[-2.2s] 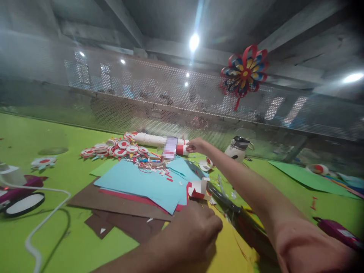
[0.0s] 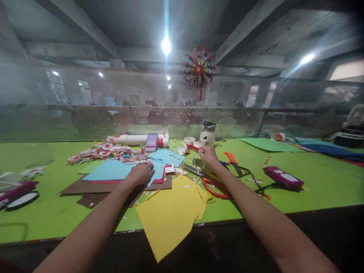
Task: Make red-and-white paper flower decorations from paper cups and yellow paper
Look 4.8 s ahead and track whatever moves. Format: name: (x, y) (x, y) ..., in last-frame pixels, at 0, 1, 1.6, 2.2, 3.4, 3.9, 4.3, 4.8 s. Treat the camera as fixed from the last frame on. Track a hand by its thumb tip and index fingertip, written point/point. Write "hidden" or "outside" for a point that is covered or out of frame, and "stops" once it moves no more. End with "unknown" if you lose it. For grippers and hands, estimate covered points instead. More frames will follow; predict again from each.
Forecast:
cut-open red-and-white cup piece: (198, 146) (202, 146) (194, 147) (177, 160) (184, 157) (181, 160) (183, 159) (173, 164)
left hand: (154, 171)/(154, 169) (152, 164)/(154, 164) (156, 162)/(159, 164) (173, 163)/(171, 167) (146, 151)/(152, 148) (129, 169)/(127, 171) (151, 167)/(151, 169) (156, 158)/(158, 166)
right hand: (197, 149)/(198, 147) (204, 143)/(205, 142) (198, 144)/(199, 144) (184, 152)/(184, 153) (187, 149)/(188, 149) (186, 150)/(187, 151) (187, 149)/(188, 150) (172, 151)/(172, 151)

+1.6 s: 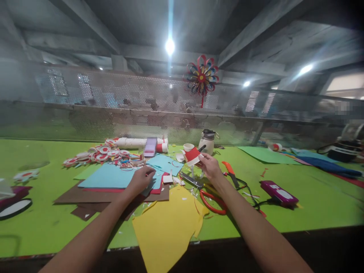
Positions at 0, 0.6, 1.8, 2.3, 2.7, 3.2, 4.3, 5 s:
cut-open red-and-white cup piece: (193, 156) (176, 170) (183, 166) (180, 170) (182, 169) (171, 174) (164, 174) (164, 178)
left hand: (155, 172)/(157, 172) (172, 175)/(169, 179) (145, 160)/(151, 157) (127, 177)/(124, 178) (149, 175)/(148, 177) (155, 167)/(156, 175) (162, 172)/(164, 169) (156, 168)/(164, 164)
right hand: (198, 155)/(198, 155) (184, 165)/(184, 164) (187, 161)/(187, 160) (185, 162)/(186, 162) (187, 161)/(188, 161) (171, 162)/(172, 161) (163, 172)/(165, 179) (166, 172)/(165, 176)

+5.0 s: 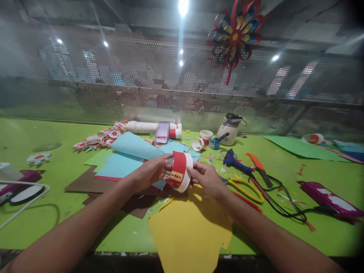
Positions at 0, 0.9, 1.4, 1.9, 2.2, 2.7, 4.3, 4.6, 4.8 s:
cut-open red-and-white cup piece: (180, 171) (209, 155) stops
red-and-white paper cup: hidden hidden hidden (181, 133) (188, 130) (188, 179) (186, 177) stops
short stack of red-and-white paper cups: (175, 133) (175, 133) (174, 133) (176, 133) (181, 130) (174, 184) (178, 178) stops
left hand: (173, 162)/(182, 156) (158, 167)/(155, 167) (155, 168)/(154, 166) (156, 168)/(155, 166) (157, 161)/(157, 157) (179, 171)/(181, 163) (187, 192)/(189, 172) unknown
right hand: (187, 168)/(184, 171) (195, 143)/(195, 144) (177, 132)/(178, 130) (180, 133)/(181, 130) (188, 136)/(188, 127) (194, 190)/(183, 168) (191, 195)/(183, 169) stops

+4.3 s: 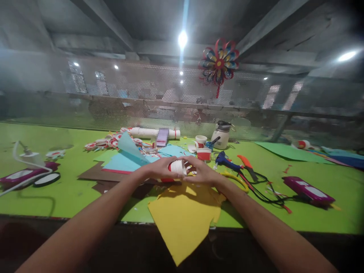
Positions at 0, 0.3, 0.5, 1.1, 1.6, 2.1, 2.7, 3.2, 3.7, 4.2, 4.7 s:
red-and-white paper cup: (180, 168) (180, 168) (179, 169) (183, 157) (179, 161) (181, 161) (181, 165) (185, 158) (192, 150) (199, 146) (200, 145)
short stack of red-and-white paper cups: (173, 168) (173, 168) (173, 168) (167, 159) (162, 145) (171, 161) (172, 161) (172, 160) (171, 143) (185, 130) (179, 142)
right hand: (183, 181)/(178, 161) (184, 180)/(178, 161) (184, 180)/(178, 161) (192, 162)/(192, 149) (183, 167)/(186, 152) (182, 167)/(186, 151) (180, 172)/(181, 156) (189, 157)/(191, 149) (195, 152)/(200, 143) (200, 147)/(206, 141) (205, 144)/(208, 140)

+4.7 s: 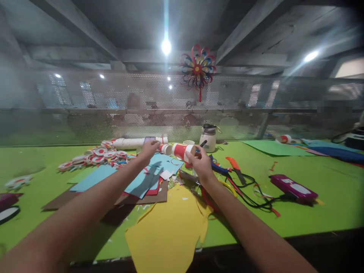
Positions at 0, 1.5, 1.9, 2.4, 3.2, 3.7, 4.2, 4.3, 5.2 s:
red-and-white paper cup: (184, 152) (150, 159) (148, 159) (137, 151) (146, 150) (141, 152) (157, 160) (163, 164) (164, 169)
large scissors with red and yellow handles: (202, 186) (200, 189) (200, 185) (185, 161) (170, 176) (168, 182) (180, 163) (182, 165) (174, 175)
left hand: (163, 141)/(163, 143) (145, 152)/(150, 155) (146, 154)/(147, 153) (133, 149)/(135, 149) (145, 154)/(139, 141) (137, 150)/(137, 144) (154, 160)/(152, 149) (163, 167)/(161, 151) (166, 168)/(165, 158)
right hand: (188, 152)/(193, 146) (215, 192)/(202, 179) (213, 191)/(204, 181) (185, 166)/(184, 153) (173, 175)/(173, 175) (175, 185)/(171, 178) (180, 161)/(180, 157) (180, 160)/(180, 157) (174, 174)/(173, 162)

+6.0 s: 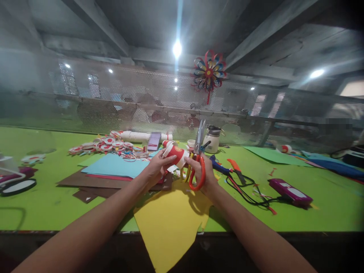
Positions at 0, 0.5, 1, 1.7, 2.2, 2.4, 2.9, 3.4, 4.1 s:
red-and-white paper cup: (176, 155) (143, 135) (154, 139) (152, 141) (158, 144) stops
large scissors with red and yellow handles: (197, 153) (208, 147) (209, 146) (185, 166) stops
left hand: (178, 157)/(176, 149) (146, 133)/(142, 129) (153, 137)/(153, 133) (150, 138)/(151, 135) (156, 141)/(158, 137) stops
right hand: (186, 156)/(189, 150) (196, 146)/(200, 140) (200, 145)/(200, 140) (179, 174)/(178, 170) (178, 170)/(181, 176) (178, 168)/(183, 177) (178, 169)/(180, 175) (178, 168)/(184, 176) (177, 167)/(184, 177)

